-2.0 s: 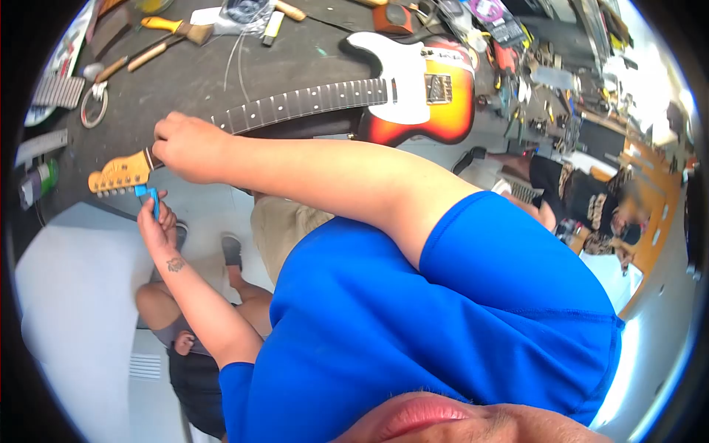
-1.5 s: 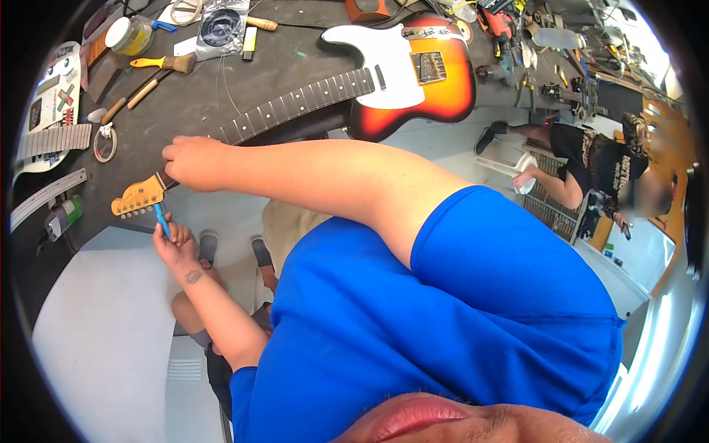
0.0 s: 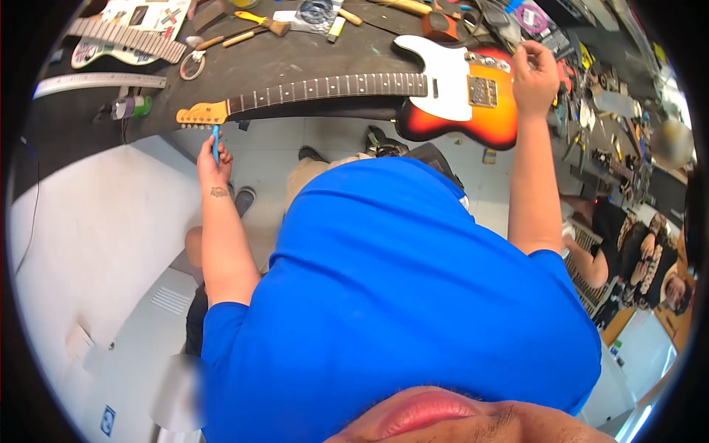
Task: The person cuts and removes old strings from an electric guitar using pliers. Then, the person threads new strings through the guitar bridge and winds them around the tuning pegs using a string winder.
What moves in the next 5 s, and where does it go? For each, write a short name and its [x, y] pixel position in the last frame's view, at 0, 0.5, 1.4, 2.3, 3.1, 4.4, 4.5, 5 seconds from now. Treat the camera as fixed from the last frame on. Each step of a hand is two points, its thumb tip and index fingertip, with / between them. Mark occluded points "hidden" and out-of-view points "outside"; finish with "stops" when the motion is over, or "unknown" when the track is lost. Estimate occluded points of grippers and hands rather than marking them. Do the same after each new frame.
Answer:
thin metal guitar string: [514, 55] outside [197, 120] [198, 128] [204, 119] [209, 118] [210, 119] [217, 126]
right hand: [519, 47]/[522, 48] outside [195, 119]/[194, 117] [198, 128]/[200, 123] [197, 119]/[199, 115] [220, 121]/[208, 118] [221, 121]/[207, 118] [233, 127]/[212, 127]

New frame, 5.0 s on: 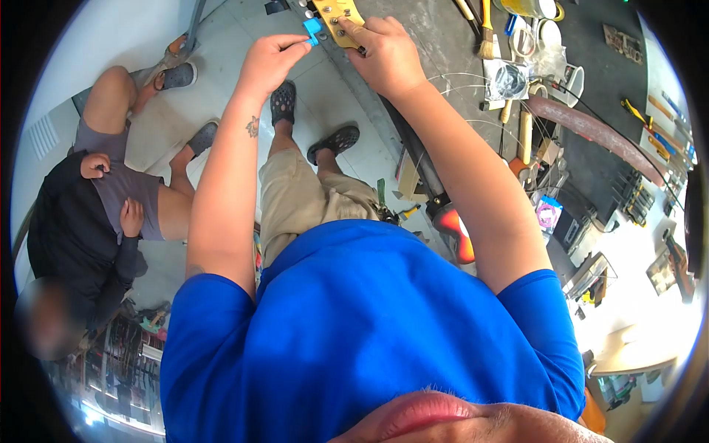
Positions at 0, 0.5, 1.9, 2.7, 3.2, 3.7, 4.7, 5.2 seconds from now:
left hand: [310, 47]/[310, 40] [307, 43]/[308, 41] [296, 37]/[302, 44] [295, 32]/[304, 41] [295, 35]/[301, 39] [297, 35]/[303, 42] [303, 34]/[307, 40] [291, 27]/[304, 32]

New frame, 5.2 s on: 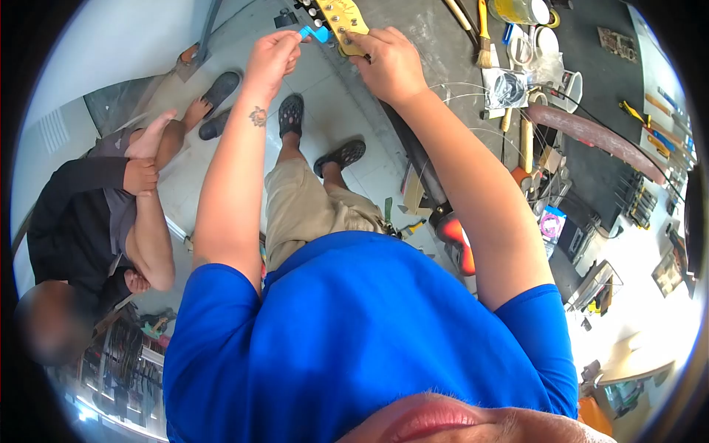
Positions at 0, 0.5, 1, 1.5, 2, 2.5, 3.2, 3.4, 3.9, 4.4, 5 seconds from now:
thin metal guitar string: [350, 37] [350, 36] [365, 48] [371, 57] [371, 56] stops
left hand: [298, 37]/[310, 43] [298, 38]/[310, 44] [312, 48]/[310, 54] [313, 44]/[319, 53] [309, 43]/[313, 51] [313, 44]/[317, 54] [314, 44]/[317, 51] [302, 33]/[311, 41] [309, 35]/[318, 42] [318, 48]/[323, 56] [319, 46]/[323, 52]
right hand: [356, 59]/[348, 35] [356, 61]/[348, 36] [376, 72]/[368, 48] [384, 82]/[378, 61] [385, 80]/[378, 62] [386, 79]/[380, 59] [388, 80]/[381, 60] [388, 82]/[381, 60] [391, 83]/[381, 64] [395, 79]/[381, 57] [397, 86]/[381, 57]

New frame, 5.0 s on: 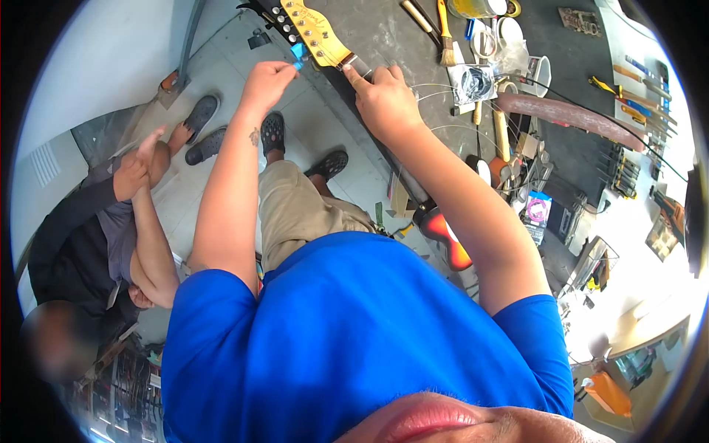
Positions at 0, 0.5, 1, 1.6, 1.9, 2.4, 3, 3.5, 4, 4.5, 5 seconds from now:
blue string winder: [298, 54] [294, 50] [303, 50] [288, 58] [277, 70] [266, 144] [268, 168] [258, 173] [253, 176] [248, 150] [245, 148]
thin metal guitar string: hidden hidden hidden hidden hidden [480, 239] [533, 254] [572, 149] [358, 26] [325, 19] [320, 20]
left hand: [289, 65]/[294, 71] [280, 55]/[288, 61] [296, 61]/[300, 70] [285, 55]/[290, 60] [265, 75]/[266, 81] [263, 145]/[258, 147] [264, 171]/[258, 172] [257, 178]/[255, 180] [255, 183]/[256, 185] [250, 157]/[250, 157] [245, 155]/[246, 156]
right hand: [364, 95]/[347, 70] [365, 93]/[348, 69] [371, 96]/[364, 73] [395, 150]/[405, 119] [432, 200]/[446, 187] [480, 242]/[481, 243] [536, 252]/[538, 256] [571, 150]/[574, 152] [357, 27]/[360, 23] [334, 22]/[336, 16] [328, 26]/[328, 19]

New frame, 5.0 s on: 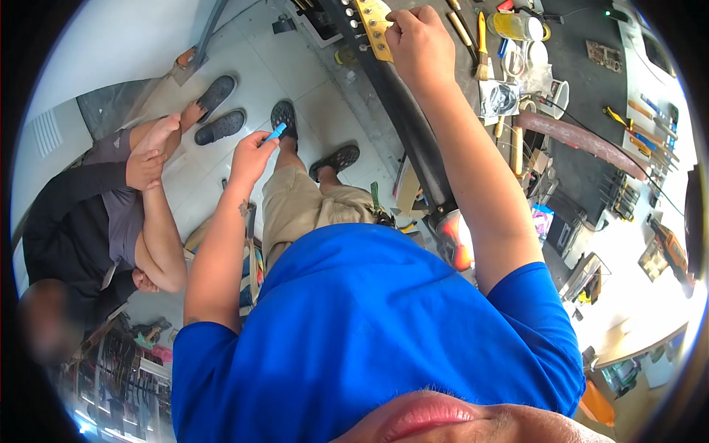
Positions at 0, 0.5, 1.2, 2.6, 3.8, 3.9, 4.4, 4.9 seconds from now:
blue string winder: [276, 133] [281, 132] [282, 129] [279, 126] [281, 123] [282, 121] [287, 104] [307, 56]
thin metal guitar string: [388, 20] [383, 20] [379, 21] [380, 20] [377, 19] [376, 19] [373, 28] [364, 34]
left hand: [276, 140]/[275, 141] [281, 138]/[280, 137] [280, 136]/[279, 137] [278, 133]/[278, 134] [281, 131]/[280, 131] [281, 130]/[281, 130] [287, 111]/[289, 114] [307, 65]/[308, 69]
right hand: [395, 28]/[395, 21] [390, 28]/[391, 22] [381, 25]/[390, 28] [381, 24]/[384, 19] [378, 24]/[381, 18] [378, 26]/[380, 19] [386, 46]/[373, 28] [364, 61]/[364, 35]

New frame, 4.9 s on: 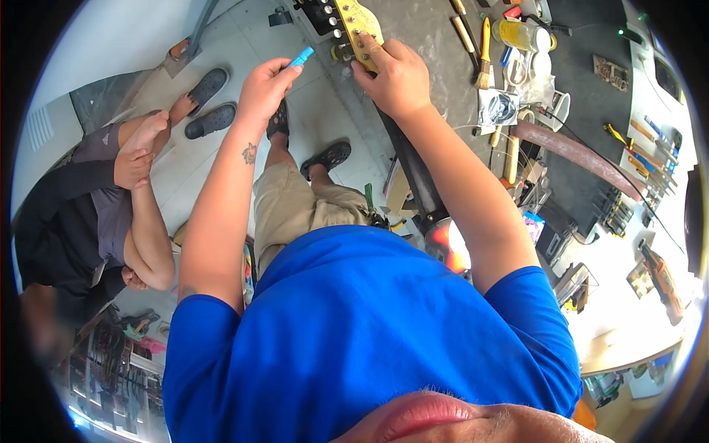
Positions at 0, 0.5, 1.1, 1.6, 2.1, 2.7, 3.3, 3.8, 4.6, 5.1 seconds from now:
blue string winder: [300, 59] [314, 49] [334, 40] [329, 31] stops
left hand: [299, 68]/[300, 72] [317, 58]/[314, 46] [323, 51]/[324, 52] [319, 34]/[324, 38] [321, 45]/[324, 52] [319, 40]/[324, 45] [319, 41]/[327, 47] [313, 31]/[323, 34] [319, 44]/[321, 51] [322, 47]/[325, 56]

